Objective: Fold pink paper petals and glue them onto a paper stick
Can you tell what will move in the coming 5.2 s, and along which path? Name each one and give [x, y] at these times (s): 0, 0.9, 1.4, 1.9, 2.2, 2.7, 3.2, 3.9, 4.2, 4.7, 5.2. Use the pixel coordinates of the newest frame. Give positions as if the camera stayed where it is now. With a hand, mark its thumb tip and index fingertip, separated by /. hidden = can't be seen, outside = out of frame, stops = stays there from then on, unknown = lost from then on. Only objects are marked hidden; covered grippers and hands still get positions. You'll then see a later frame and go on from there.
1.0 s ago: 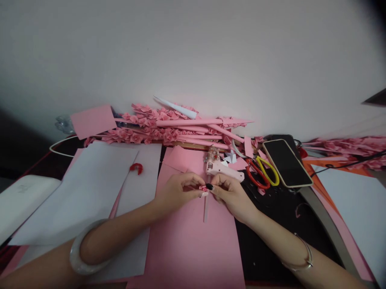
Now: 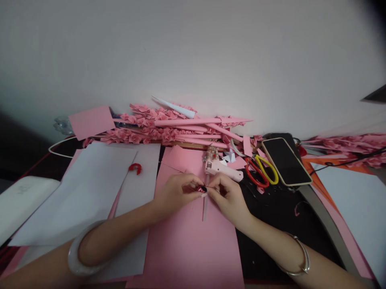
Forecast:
right hand: [207, 187]/[210, 193] [206, 182]/[211, 188] [208, 186]/[208, 186] [208, 188]/[207, 190] [209, 187]/[208, 189] [208, 188]/[208, 189] [207, 188]/[207, 189] [207, 188]/[207, 189] [207, 190]/[207, 191] [207, 190]/[207, 191] [214, 181]/[212, 191]

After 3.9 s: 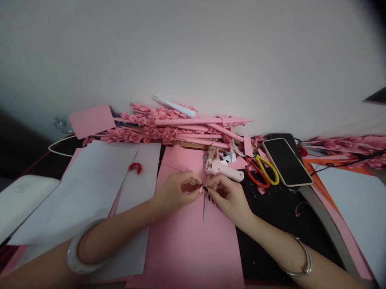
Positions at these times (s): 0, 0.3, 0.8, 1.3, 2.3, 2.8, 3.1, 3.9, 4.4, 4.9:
small pink paper flower: [203, 189] [202, 190] [201, 191] [202, 190] [201, 188] [201, 188] [201, 188] [201, 186] [197, 179] [189, 169]
left hand: [201, 191]/[202, 187] [200, 192]/[201, 188] [200, 192]/[201, 188] [200, 191]/[201, 186] [199, 189]/[200, 185] [198, 189]/[200, 185] [199, 190]/[199, 186] [199, 188]/[200, 185] [194, 180]/[196, 176] [188, 170]/[187, 166]
right hand: [208, 188]/[208, 189] [208, 190]/[207, 191] [207, 190]/[207, 192] [214, 181]/[213, 191] [214, 191]/[208, 187] [213, 191]/[209, 186] [212, 187]/[217, 196] [216, 185]/[231, 198] [219, 188]/[229, 195] [215, 186]/[230, 197]

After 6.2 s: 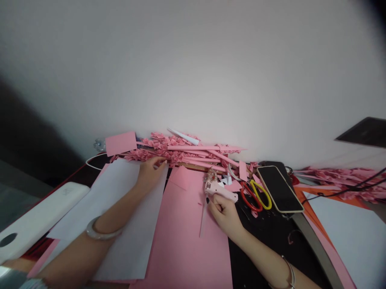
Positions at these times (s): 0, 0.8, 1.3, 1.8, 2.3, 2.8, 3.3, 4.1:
small pink paper flower: [169, 162] hidden hidden hidden hidden hidden hidden [175, 168]
pink paper square: [183, 178] [188, 180] [186, 174] [185, 169] [184, 170] [178, 163] [186, 179] [201, 195]
pink paper square: hidden hidden hidden hidden [189, 175] [181, 163] [192, 179] [192, 179]
left hand: [166, 162]/[167, 160] [187, 191]/[191, 174] [181, 176]/[186, 179] [176, 171]/[180, 168] [176, 167]/[175, 167] [170, 164]/[168, 168] [179, 179]/[183, 181] [194, 188]/[186, 193]
right hand: [211, 202]/[223, 210] [214, 202]/[224, 210] [214, 202]/[225, 210] [214, 201]/[225, 209] [215, 200]/[225, 209] [215, 200]/[225, 208] [214, 199]/[224, 207] [210, 198]/[210, 199]

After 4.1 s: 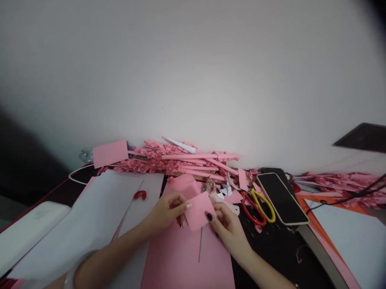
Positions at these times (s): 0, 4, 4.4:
pink paper square: [200, 211] [203, 233] [206, 229]
right hand: [210, 215]/[210, 215] [203, 225]/[215, 239] [207, 220]/[220, 234]

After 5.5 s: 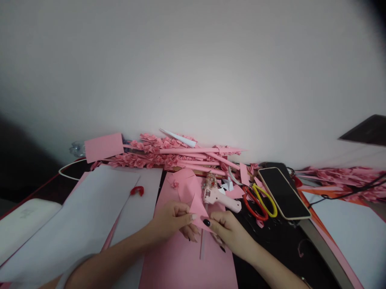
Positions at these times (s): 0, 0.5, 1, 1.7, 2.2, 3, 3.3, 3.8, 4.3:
pink paper square: [200, 214] [208, 242] [208, 246] [207, 253] [205, 226] [202, 214] [201, 215] [201, 221] [204, 216]
left hand: [200, 215]/[189, 223] [205, 240]/[190, 248] [209, 247]/[188, 247] [209, 254]/[186, 252] [206, 227]/[194, 236] [196, 203]/[201, 195] [195, 206]/[200, 195] [193, 210]/[192, 208] [202, 215]/[200, 223]
right hand: [204, 218]/[217, 235] [201, 239]/[210, 238] [203, 227]/[210, 230] [213, 208]/[219, 229] [204, 218]/[216, 234] [212, 212]/[216, 231] [211, 216]/[218, 236] [217, 224]/[213, 229] [211, 210]/[205, 212]

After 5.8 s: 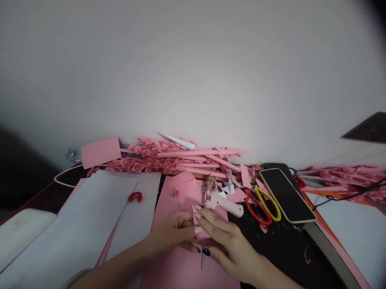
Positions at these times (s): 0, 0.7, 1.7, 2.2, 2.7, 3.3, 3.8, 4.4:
pink paper square: [200, 224] [198, 222] [209, 228] [209, 230] [207, 235] [202, 220] [200, 221] [207, 258]
left hand: [204, 228]/[208, 226] [206, 236]/[209, 227] [208, 247]/[199, 258] [209, 242]/[204, 258] [208, 241]/[200, 261] [199, 223]/[194, 241] [196, 224]/[191, 240] [204, 258]/[194, 286]
right hand: [208, 247]/[195, 216] [209, 246]/[196, 218] [206, 225]/[219, 240] [206, 226]/[221, 241] [205, 228]/[220, 245] [204, 225]/[215, 246] [203, 241]/[215, 249] [205, 240]/[210, 244]

